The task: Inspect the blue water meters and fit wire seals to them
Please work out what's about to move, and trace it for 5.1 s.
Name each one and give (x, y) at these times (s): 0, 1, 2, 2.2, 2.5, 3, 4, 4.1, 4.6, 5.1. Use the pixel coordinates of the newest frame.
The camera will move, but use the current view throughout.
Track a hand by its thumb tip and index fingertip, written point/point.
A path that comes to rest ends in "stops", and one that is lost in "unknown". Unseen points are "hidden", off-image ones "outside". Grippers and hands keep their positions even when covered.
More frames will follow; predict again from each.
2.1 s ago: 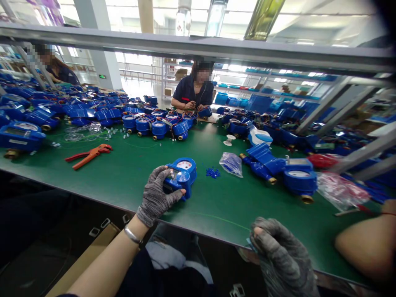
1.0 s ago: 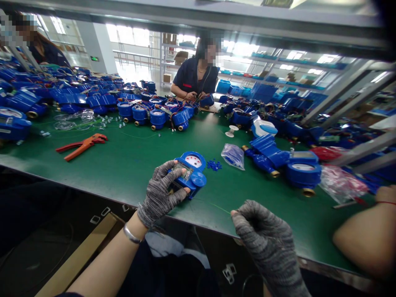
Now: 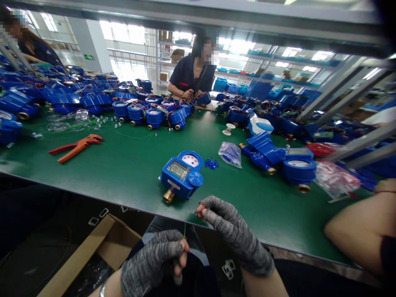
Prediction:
small seal with thin wire: (196, 214) (208, 231) (203, 231) (205, 230) (203, 230) (201, 231) (197, 226) (196, 225) (194, 220) (192, 213)
left hand: (184, 244)/(187, 249) (198, 227)/(195, 226) (202, 229)/(198, 229) (203, 230)/(199, 230) (203, 230)/(198, 229) (197, 230)/(196, 224) (203, 224)/(199, 232) (201, 223)/(194, 230) (196, 219)/(194, 227) (193, 211)/(194, 222)
right hand: (202, 212)/(200, 213) (207, 234)/(210, 223) (201, 237)/(205, 225) (202, 236)/(206, 225) (201, 235)/(204, 225) (202, 233)/(202, 228) (198, 223)/(193, 240) (197, 225)/(192, 227) (192, 218)/(188, 232) (194, 210)/(188, 228)

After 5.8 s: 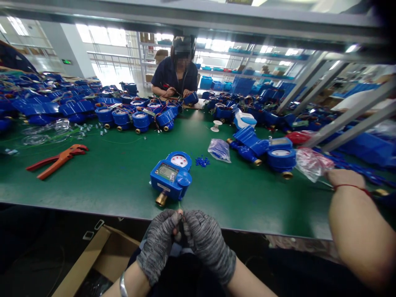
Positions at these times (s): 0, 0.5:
left hand: (181, 213)/(176, 227) (181, 210)/(180, 219)
right hand: (181, 225)/(178, 226) (181, 210)/(178, 226)

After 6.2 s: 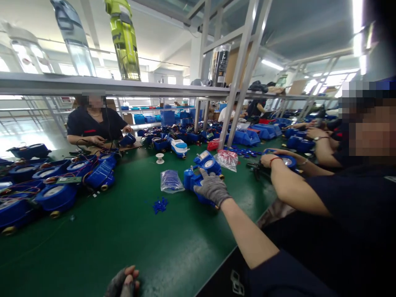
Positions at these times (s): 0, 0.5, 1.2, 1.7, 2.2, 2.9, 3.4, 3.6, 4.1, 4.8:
blue water meter: (197, 181) (144, 255) (130, 254) (130, 253) (129, 256) stops
right hand: (195, 187)/(201, 170) (165, 231)/(165, 209) (170, 203)/(169, 202) (168, 201)/(167, 203) (150, 234)/(148, 237) (148, 257)/(145, 251) (148, 239)/(145, 241) (148, 235)/(147, 237) (146, 241)/(146, 244) (142, 240)/(141, 233)

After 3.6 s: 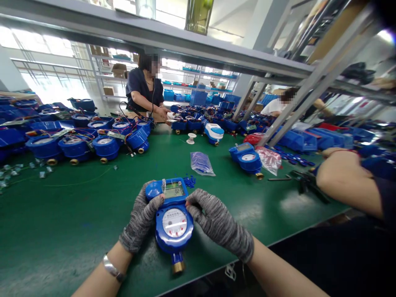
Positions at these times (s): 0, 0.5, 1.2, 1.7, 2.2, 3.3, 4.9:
blue water meter: (171, 214) (171, 216) (172, 217) (170, 214) (171, 215) (162, 198) (167, 205)
left hand: (164, 195)/(159, 183) (165, 195)/(161, 184) (163, 197)/(155, 187) (162, 196)/(153, 186) (162, 195)/(154, 185) (160, 194)/(152, 188) (178, 224)/(167, 204)
right hand: (190, 205)/(187, 206) (189, 210)/(186, 212) (185, 207)/(181, 201) (200, 178)/(196, 175) (192, 183)/(190, 184) (152, 240)/(159, 226) (206, 200)/(203, 200)

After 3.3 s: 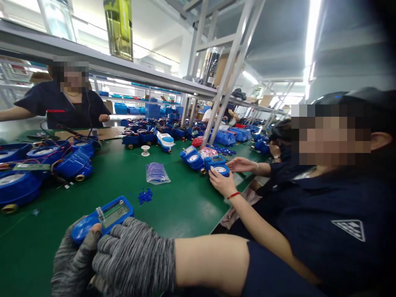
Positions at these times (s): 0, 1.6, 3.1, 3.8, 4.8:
blue water meter: (106, 227) (116, 232) (110, 243) stops
left hand: (101, 224)/(93, 219) (131, 247)/(117, 231) (115, 267)/(103, 250) (112, 269)/(101, 252) (84, 251)/(81, 238)
right hand: (85, 287)/(100, 263) (162, 209)/(161, 209) (147, 230)/(141, 225) (160, 210)/(155, 205) (160, 205)/(159, 205)

